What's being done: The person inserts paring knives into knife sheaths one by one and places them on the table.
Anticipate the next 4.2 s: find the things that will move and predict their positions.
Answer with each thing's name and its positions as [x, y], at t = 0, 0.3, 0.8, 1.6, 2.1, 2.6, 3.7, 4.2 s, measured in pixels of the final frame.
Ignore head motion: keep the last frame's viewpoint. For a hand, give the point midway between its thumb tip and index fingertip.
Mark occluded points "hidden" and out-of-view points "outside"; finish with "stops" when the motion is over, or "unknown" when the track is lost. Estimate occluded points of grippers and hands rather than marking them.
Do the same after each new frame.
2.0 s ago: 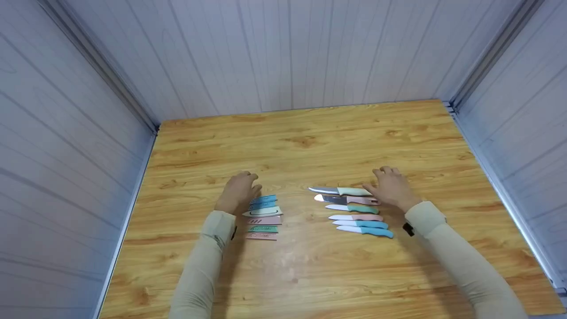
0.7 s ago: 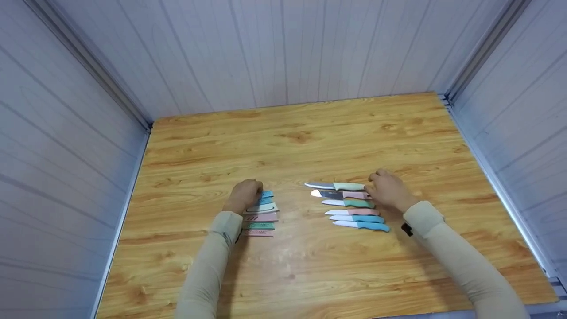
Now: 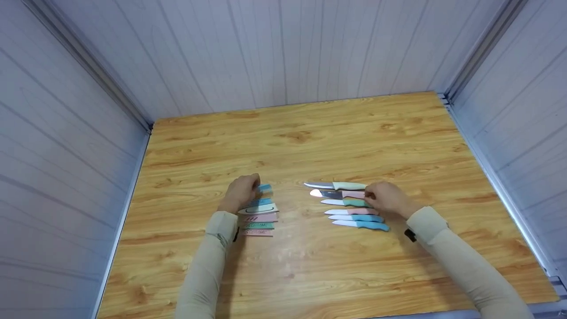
blue knife sheath: [261, 189] [257, 184] [252, 180] [253, 181] [255, 181] [258, 180] [276, 175] [282, 178]
blue-handled paring knife: [361, 225] [361, 225] [361, 225] [359, 227] [360, 229] [355, 216] [340, 172] [331, 174]
left hand: [257, 187] [254, 181] [250, 178] [251, 179] [253, 180] [257, 179] [274, 177] [280, 179]
right hand: [362, 199] [362, 214] [362, 225] [361, 229] [361, 229] [353, 216] [337, 173] [328, 174]

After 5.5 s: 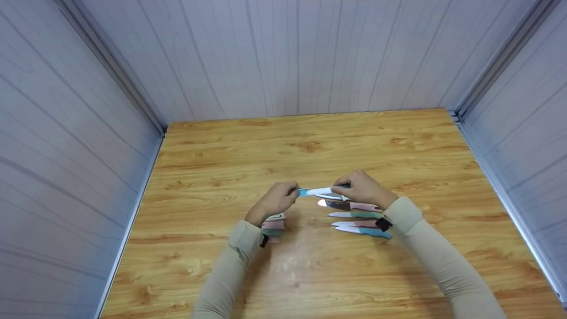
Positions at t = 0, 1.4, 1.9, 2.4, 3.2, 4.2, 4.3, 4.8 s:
blue knife sheath: [299, 192] [303, 192] [305, 193] [306, 194] [308, 195] stops
blue-handled paring knife: [334, 190] [330, 190] [329, 192] [328, 193] [327, 194] stops
right hand: [328, 188] [323, 189] [323, 191] [321, 192] [321, 193] stops

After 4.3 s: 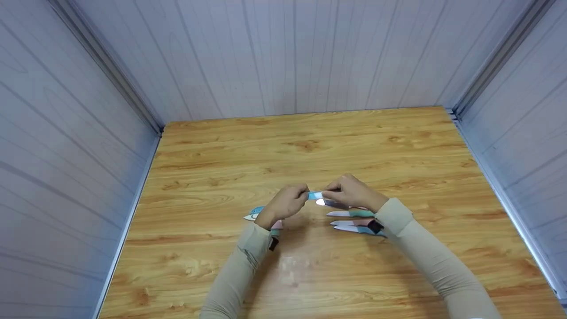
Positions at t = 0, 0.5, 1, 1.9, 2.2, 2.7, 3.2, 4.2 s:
blue knife sheath: [309, 196] [309, 196] [310, 196] [307, 194] [312, 181] [323, 170] [324, 158] [316, 152]
blue-handled paring knife: [323, 195] [322, 195] [321, 195] [321, 193] [330, 181] [337, 173] [335, 164] [320, 163]
left hand: [306, 194] [306, 195] [306, 195] [300, 193] [286, 195] [275, 198] [267, 202] [263, 204]
right hand: [318, 195] [318, 196] [318, 196] [317, 192] [327, 182] [335, 173] [335, 165] [321, 168]

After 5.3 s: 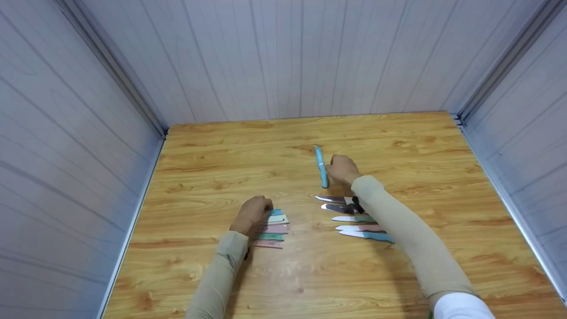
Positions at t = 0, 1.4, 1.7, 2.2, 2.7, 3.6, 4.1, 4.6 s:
blue knife sheath: [275, 213] [276, 201] [275, 198] [272, 197] [273, 198] [274, 198] [277, 197] [282, 191]
blue-handled paring knife: [367, 235] [367, 235] [367, 235] [367, 235] [366, 235] [365, 238] [362, 231] [354, 201]
left hand: [269, 210] [270, 198] [272, 196] [269, 195] [269, 196] [271, 196] [274, 195] [280, 189]
right hand: [326, 164] [351, 192] [358, 212] [368, 234] [368, 235] [366, 238] [360, 232] [352, 204]

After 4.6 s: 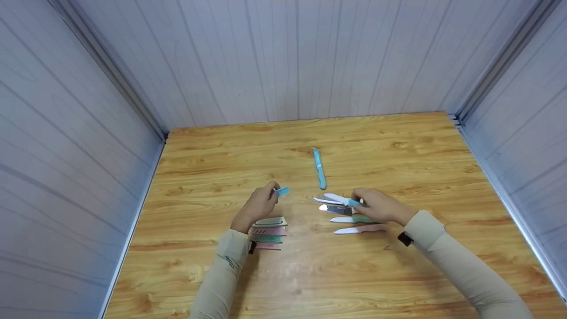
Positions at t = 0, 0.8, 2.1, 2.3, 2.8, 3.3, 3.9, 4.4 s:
blue knife sheath: [279, 192] [293, 191] [300, 196] [301, 197] [302, 198] stops
blue-handled paring knife: [351, 202] [336, 187] [331, 193] [331, 194] [329, 195] [328, 196] stops
left hand: [277, 190] [289, 190] [297, 196] [297, 197] [299, 198] stops
right hand: [349, 205] [332, 188] [324, 192] [324, 192] [323, 196] stops

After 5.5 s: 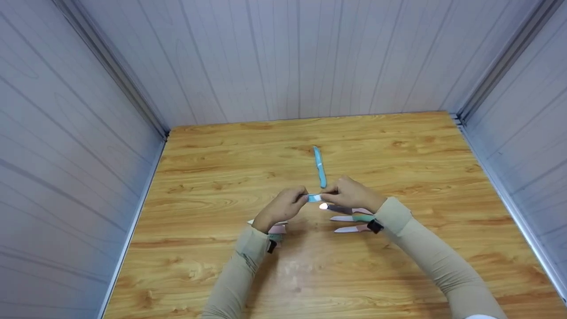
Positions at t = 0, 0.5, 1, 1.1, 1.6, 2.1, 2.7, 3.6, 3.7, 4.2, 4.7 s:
blue knife sheath: [307, 198] [309, 199] [310, 199] [310, 199] [311, 199] [307, 195] [324, 175] [337, 158] [336, 157] [330, 157] [329, 157]
blue-handled paring knife: [322, 197] [321, 198] [321, 198] [321, 198] [320, 198] [323, 193] [340, 178] [346, 166] [345, 165] [334, 168] [333, 168]
left hand: [305, 197] [306, 198] [307, 198] [307, 198] [307, 199] [299, 196] [276, 205] [268, 215] stops
right hand: [316, 196] [316, 198] [317, 200] [317, 200] [315, 199] [320, 193] [337, 177] [347, 166] [345, 166] [333, 171] [331, 171]

